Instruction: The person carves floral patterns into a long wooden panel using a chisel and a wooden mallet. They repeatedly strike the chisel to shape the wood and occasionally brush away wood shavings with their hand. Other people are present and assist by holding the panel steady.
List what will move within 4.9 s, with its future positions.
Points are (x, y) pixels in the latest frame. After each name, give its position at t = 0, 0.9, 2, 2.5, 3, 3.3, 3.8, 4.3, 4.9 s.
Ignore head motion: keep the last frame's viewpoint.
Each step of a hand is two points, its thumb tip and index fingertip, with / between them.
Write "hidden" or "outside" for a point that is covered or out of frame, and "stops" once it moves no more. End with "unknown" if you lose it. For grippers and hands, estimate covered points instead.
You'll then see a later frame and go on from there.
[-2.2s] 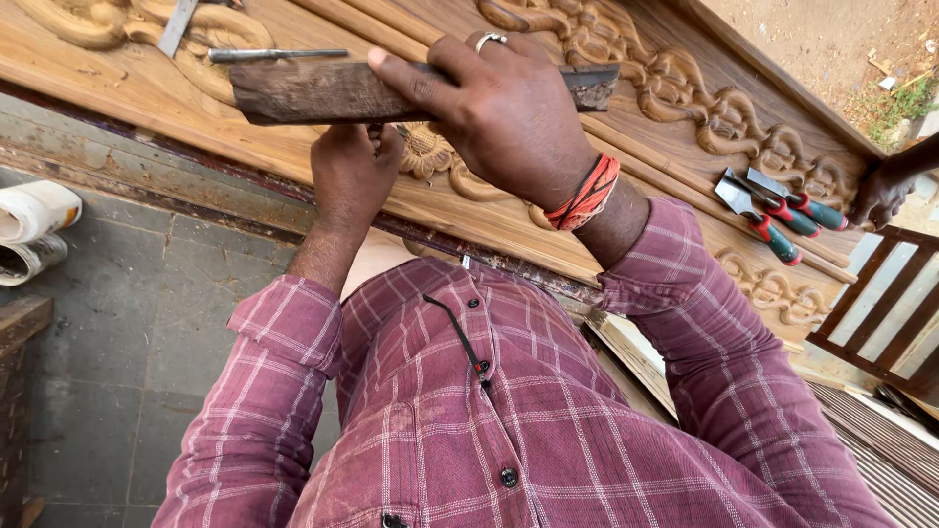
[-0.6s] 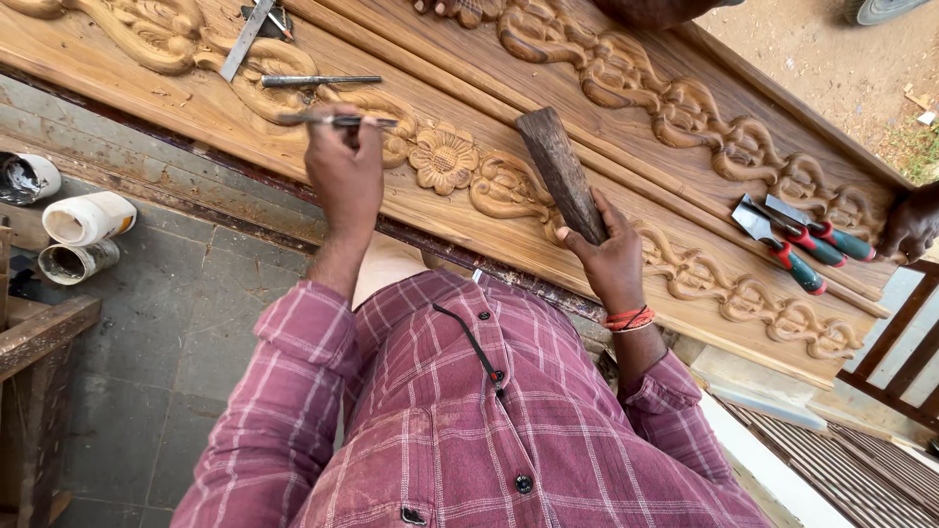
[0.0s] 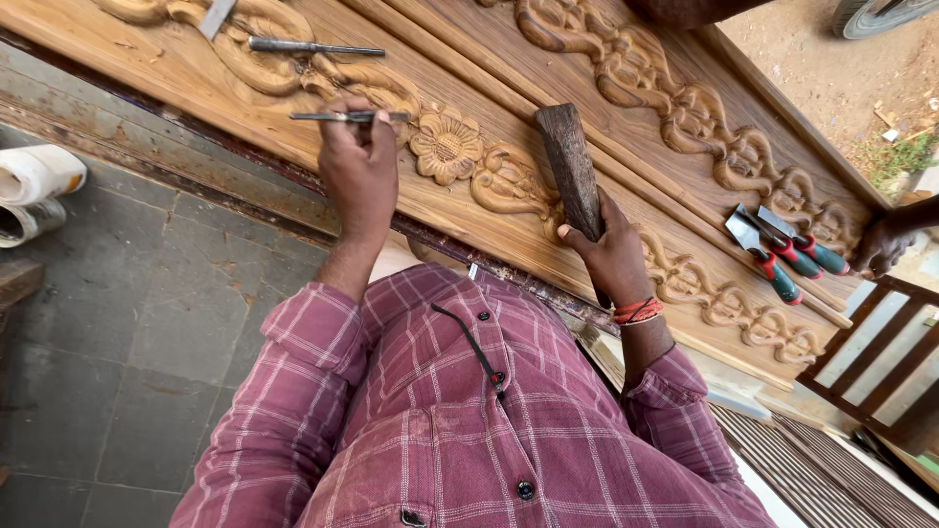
dark wooden mallet block: (572, 176) (538, 127) (479, 54) (482, 53) (479, 62) (478, 67) (480, 79) (476, 90) (471, 108)
thin dark carving chisel: (349, 116) (384, 86) (392, 88) (399, 94) (403, 99) (404, 101) (409, 107) (410, 107) (410, 123)
left hand: (377, 115)/(363, 105) (407, 108)/(391, 85) (410, 113)/(394, 93) (411, 118)/(398, 96) (413, 120)/(400, 94) (411, 120)/(397, 96) (411, 121)/(393, 93) (415, 122)/(393, 89) (413, 126)/(396, 102)
right hand: (561, 232)/(590, 184) (536, 197)/(568, 134) (451, 85)/(460, 35) (462, 83)/(470, 45) unknown

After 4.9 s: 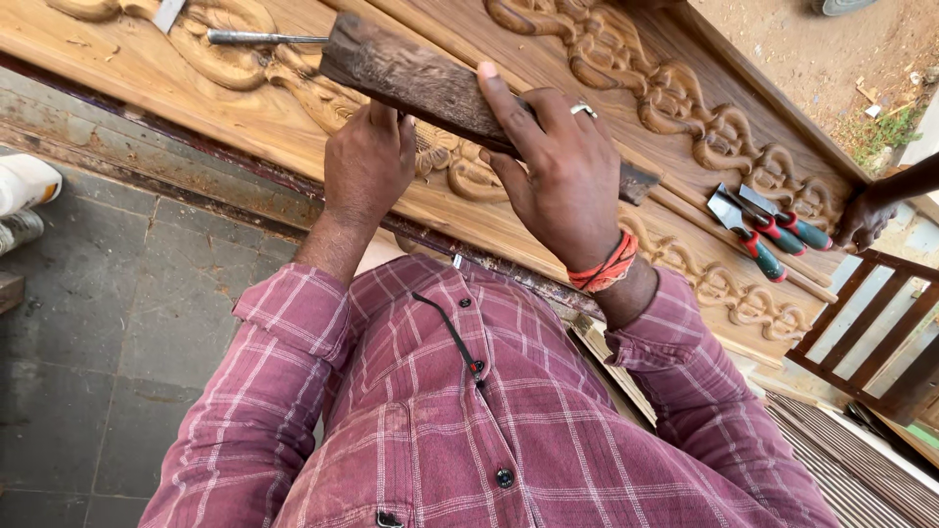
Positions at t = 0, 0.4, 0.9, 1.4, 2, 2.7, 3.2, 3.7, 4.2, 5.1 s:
dark wooden mallet block: (469, 103) (525, 72) (524, 93) (504, 79) (482, 50) (479, 44) (470, 50) (466, 50) (469, 52) (500, 61)
thin dark carving chisel: (402, 117) (358, 110) (383, 57) (386, 56) (394, 59) (397, 72) (401, 76) (387, 66) (388, 66) (309, 95)
left hand: (405, 120)/(387, 96) (391, 127)/(380, 115) (401, 88)/(389, 69) (406, 86)/(388, 65) (403, 90)/(388, 69) (407, 94)/(391, 73) (405, 94)/(387, 70) (399, 93)/(387, 72) (398, 96)/(383, 78) (345, 94)/(336, 85)
right hand: (485, 157)/(486, 71) (521, 156)/(573, 64) (527, 174)/(573, 84) (510, 164)/(555, 68) (478, 102)/(487, 7) (486, 87)/(485, 6) (479, 98)/(480, 5) (477, 114)/(476, 17) (483, 120)/(491, 28) (498, 138)/(549, 46)

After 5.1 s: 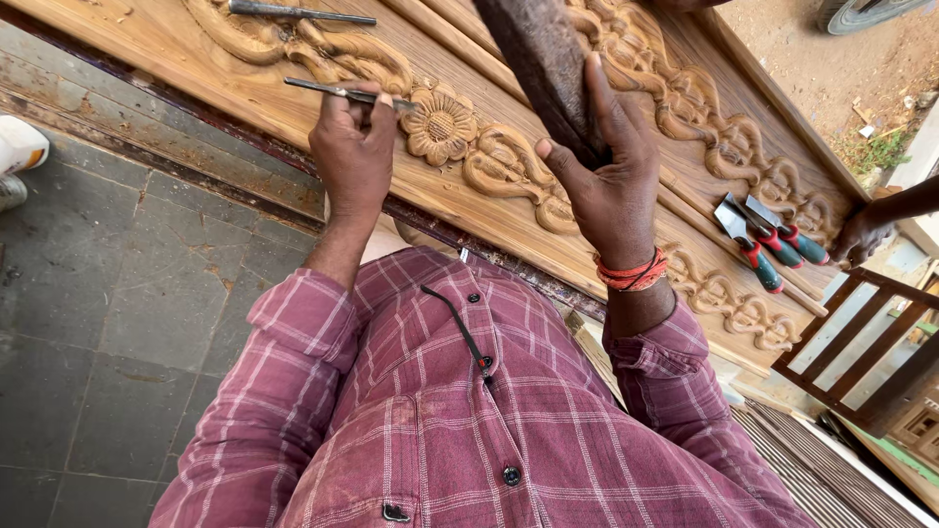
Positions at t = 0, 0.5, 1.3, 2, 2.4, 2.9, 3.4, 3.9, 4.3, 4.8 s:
dark wooden mallet block: (546, 73) (508, 74) (435, 63) (436, 50) (446, 53) (446, 59) (444, 78) (455, 75) (489, 91) (550, 177)
thin dark carving chisel: (346, 92) (360, 84) (381, 99) (385, 95) (388, 91) (393, 94) (387, 98) (387, 91) (382, 120) (313, 65)
left hand: (381, 95)/(374, 85) (388, 92)/(374, 82) (386, 103)/(361, 85) (387, 99)/(366, 86) (389, 100)/(372, 96) (398, 104)/(371, 87) (395, 106)/(375, 95) (399, 108)/(374, 88) (407, 140)/(392, 128) (360, 92)/(347, 56)
right hand: (535, 147)/(596, 63) (507, 150)/(550, 59) (436, 80)/(389, 27) (422, 73)/(381, 8) (446, 91)/(408, 13) (463, 102)/(431, 23) (475, 127)/(459, 46) (484, 136)/(480, 50) (515, 156)/(542, 71) (563, 220)/(600, 190)

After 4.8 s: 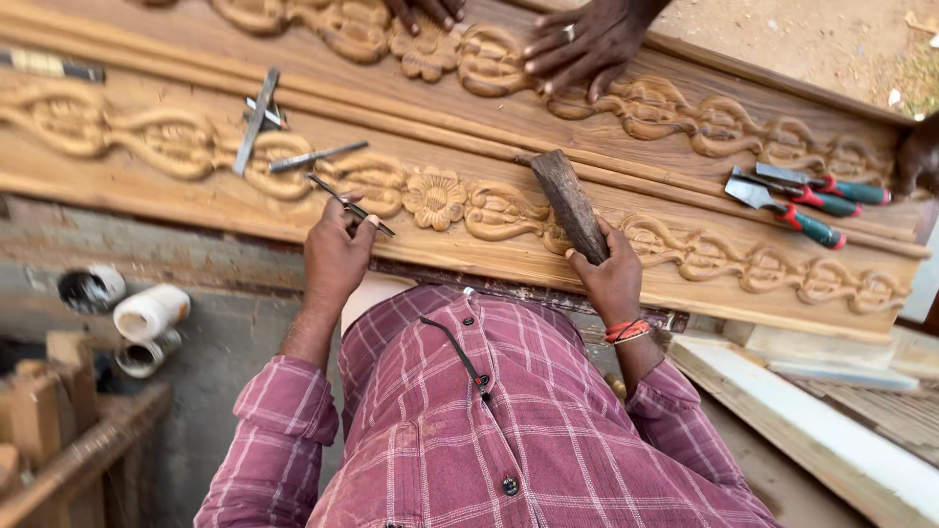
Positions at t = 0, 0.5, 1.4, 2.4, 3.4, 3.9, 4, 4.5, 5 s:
dark wooden mallet block: (572, 210) (598, 195) (615, 210) stops
thin dark carving chisel: (351, 204) (379, 126) (397, 201) stops
flat steel file: (257, 120) (257, 120) (257, 120) (313, 58) (127, 124) stops
small piece of sandpaper: (270, 116) (270, 116) (270, 116) (307, 61) (481, 238) (463, 199) (448, 197) (450, 190) (451, 184)
left hand: (375, 219)/(361, 199) (404, 131)/(396, 115) (363, 124)/(361, 115) (297, 52)/(272, 36) (453, 240)/(449, 224) (340, 188)/(311, 174) (337, 190)/(309, 175) (327, 190)/(305, 178) (322, 191)/(300, 176)
right hand: (572, 252)/(597, 215) (601, 197)/(636, 172) (505, 176)/(523, 150) (560, 189)/(568, 175) (473, 238)/(470, 230) (434, 195)/(440, 188) (426, 195)/(435, 190) (411, 184)/(424, 180) (420, 189)/(435, 184)

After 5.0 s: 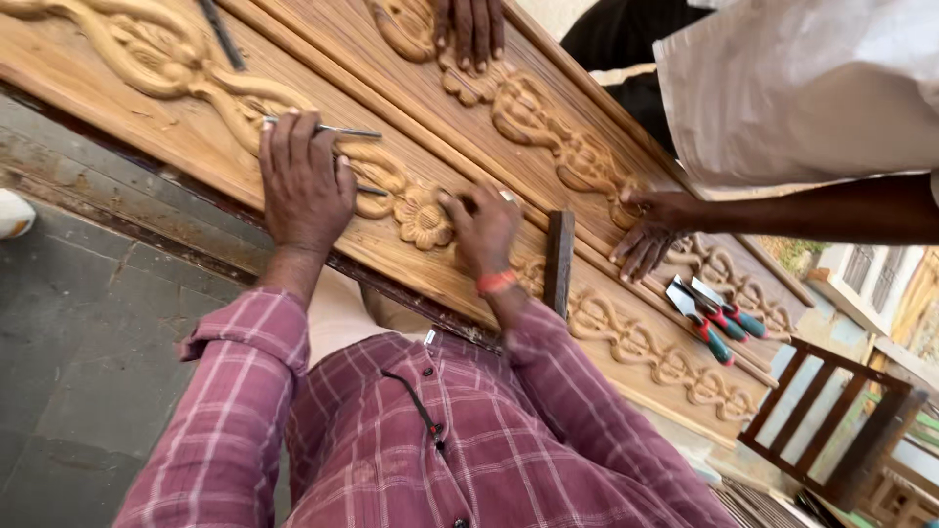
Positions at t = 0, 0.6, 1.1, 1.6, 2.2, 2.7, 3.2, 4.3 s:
small piece of sandpaper: (445, 199) (448, 205) hidden hidden (426, 182) (442, 212) (449, 205) hidden
left hand: (337, 162)/(323, 138) (338, 160)/(324, 132) (340, 166)/(325, 139) (338, 165)/(326, 133) (342, 161)/(333, 132) (342, 157)/(331, 131) (340, 160)/(331, 131) (351, 156)/(341, 124)
right hand: (437, 202)/(451, 202) (438, 192)/(452, 195) (421, 205)/(433, 208) (422, 202)/(428, 202) (437, 201)/(449, 204) (444, 201)/(459, 205) (448, 201)/(460, 203) (419, 218)/(431, 224)

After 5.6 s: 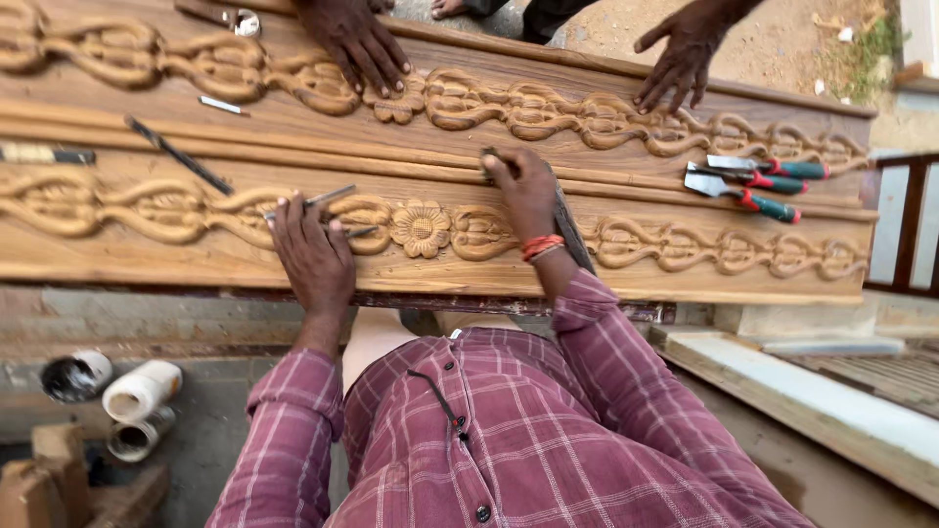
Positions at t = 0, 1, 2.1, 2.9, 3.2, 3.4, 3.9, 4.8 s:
dark wooden mallet block: (566, 227) (594, 201) (548, 245) (575, 218) (581, 203) (594, 177) (613, 157) (601, 137)
thin dark carving chisel: (354, 233) (363, 150) (541, 78) (562, 111) stops
small piece of sandpaper: (490, 158) (539, 42) stops
left hand: (334, 222)/(319, 206) (375, 151)/(363, 147) (531, 100)/(542, 81) (546, 108)/(553, 107) stops
right hand: (486, 161)/(494, 164) (587, 231)/(624, 214) (533, 247)/(536, 250) (556, 218)/(561, 227) (560, 208)/(572, 215) (566, 195)/(587, 201) (582, 183)/(629, 173) (580, 177)/(629, 156)

